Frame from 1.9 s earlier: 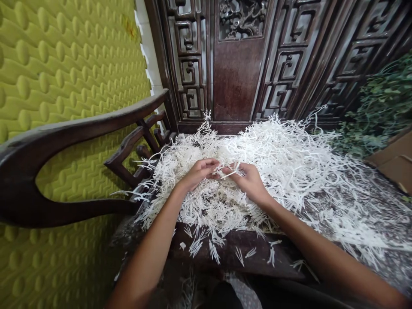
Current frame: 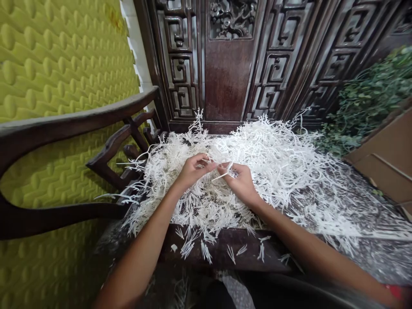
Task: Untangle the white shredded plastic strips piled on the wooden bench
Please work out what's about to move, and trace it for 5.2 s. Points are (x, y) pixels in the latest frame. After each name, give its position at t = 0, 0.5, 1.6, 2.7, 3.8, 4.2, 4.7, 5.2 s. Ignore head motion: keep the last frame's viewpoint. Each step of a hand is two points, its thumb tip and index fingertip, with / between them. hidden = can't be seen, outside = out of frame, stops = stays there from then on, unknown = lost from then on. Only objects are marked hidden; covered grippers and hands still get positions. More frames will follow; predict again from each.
left hand: (216, 164)/(213, 164) (214, 162)/(211, 171) (214, 161)/(213, 162) (212, 158)/(210, 166) (212, 161)/(211, 166) (203, 157)/(203, 161) (214, 168)/(215, 165) (214, 164)/(213, 165)
right hand: (218, 169)/(217, 170) (220, 170)/(222, 178) (216, 172)/(221, 179) (219, 167)/(220, 175) (218, 169)/(218, 179) (215, 178)/(221, 188) (221, 167)/(222, 176) (220, 167)/(222, 175)

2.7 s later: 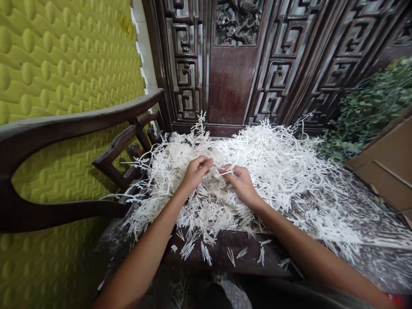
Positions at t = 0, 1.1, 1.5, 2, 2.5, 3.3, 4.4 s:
left hand: (214, 160)/(212, 167) (213, 163)/(212, 168) (205, 159)/(205, 163) (216, 170)/(217, 167) (216, 166)/(215, 167) (204, 166)/(205, 164) (210, 161)/(205, 160)
right hand: (221, 169)/(222, 177) (220, 171)/(220, 181) (217, 180)/(222, 190) (223, 169)/(224, 178) (222, 169)/(224, 177) (218, 176)/(222, 185) (219, 171)/(223, 180)

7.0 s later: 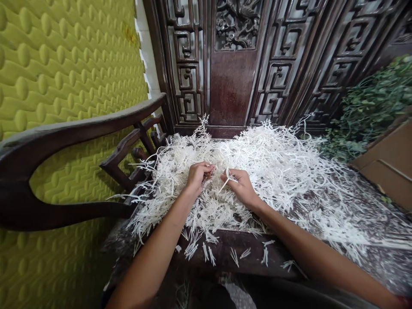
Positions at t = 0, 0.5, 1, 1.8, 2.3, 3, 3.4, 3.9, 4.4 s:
white branched plastic strip: (222, 178) (221, 178) (230, 170) (229, 168) (229, 167) (228, 168) (224, 171) (227, 170) (231, 170)
left hand: (215, 168)/(214, 169) (206, 164)/(207, 163) (218, 164)/(220, 168) (220, 163)/(216, 169) (227, 177)/(223, 167) (222, 166)/(220, 170) (222, 166)/(219, 170) (217, 161)/(219, 167) (222, 167)/(220, 168)

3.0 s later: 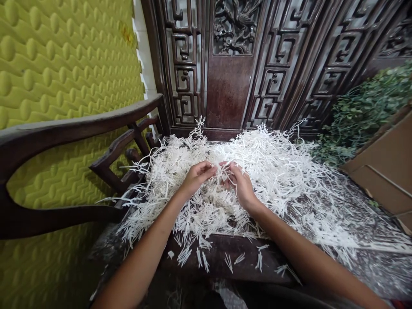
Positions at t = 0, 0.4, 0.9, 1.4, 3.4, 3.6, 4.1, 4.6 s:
white branched plastic strip: (223, 172) (220, 174) (223, 173) (226, 174) (233, 173) (232, 174) (232, 175) (235, 186)
left hand: (218, 169)/(215, 173) (217, 169)/(214, 173) (213, 164)/(214, 170) (217, 170)/(216, 171) (218, 170)/(217, 170) (218, 174)/(218, 167) (215, 172)/(217, 170) (204, 162)/(204, 164)
right hand: (231, 164)/(223, 168) (214, 180)/(216, 168) (219, 174)/(219, 179) (220, 173)/(217, 176) (225, 170)/(223, 168) (226, 172)/(222, 171) (229, 170)/(225, 173) (227, 175)/(225, 184)

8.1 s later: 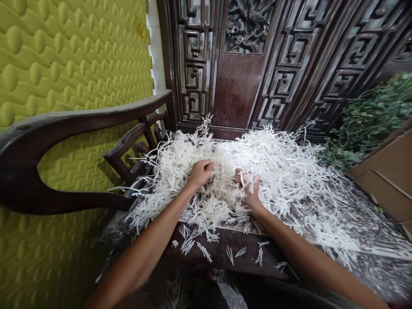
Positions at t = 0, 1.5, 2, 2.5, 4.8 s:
white branched plastic strip: (243, 184) (238, 175) (238, 170) (235, 174) (241, 180)
left hand: (217, 164)/(212, 173) (226, 170)/(226, 171) (227, 169)/(225, 173) (225, 169)/(224, 171) (227, 172)/(228, 168)

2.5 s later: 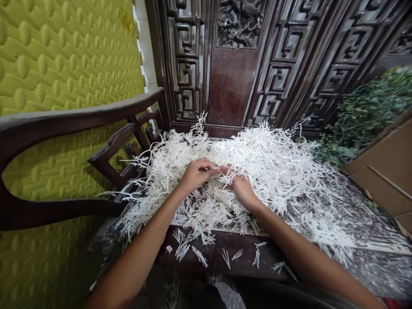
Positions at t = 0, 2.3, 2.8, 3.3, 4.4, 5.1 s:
white branched plastic strip: (230, 175) (236, 181) (232, 183) (228, 184) (241, 177) (247, 181)
small white plastic sprigs: hidden (207, 159) (205, 158) (202, 159) (189, 160) (195, 160)
left hand: (220, 170)/(219, 172) (222, 173)/(223, 169) (217, 168)/(218, 167) (209, 164)/(210, 165) (187, 162)/(195, 158) (206, 161)/(205, 166)

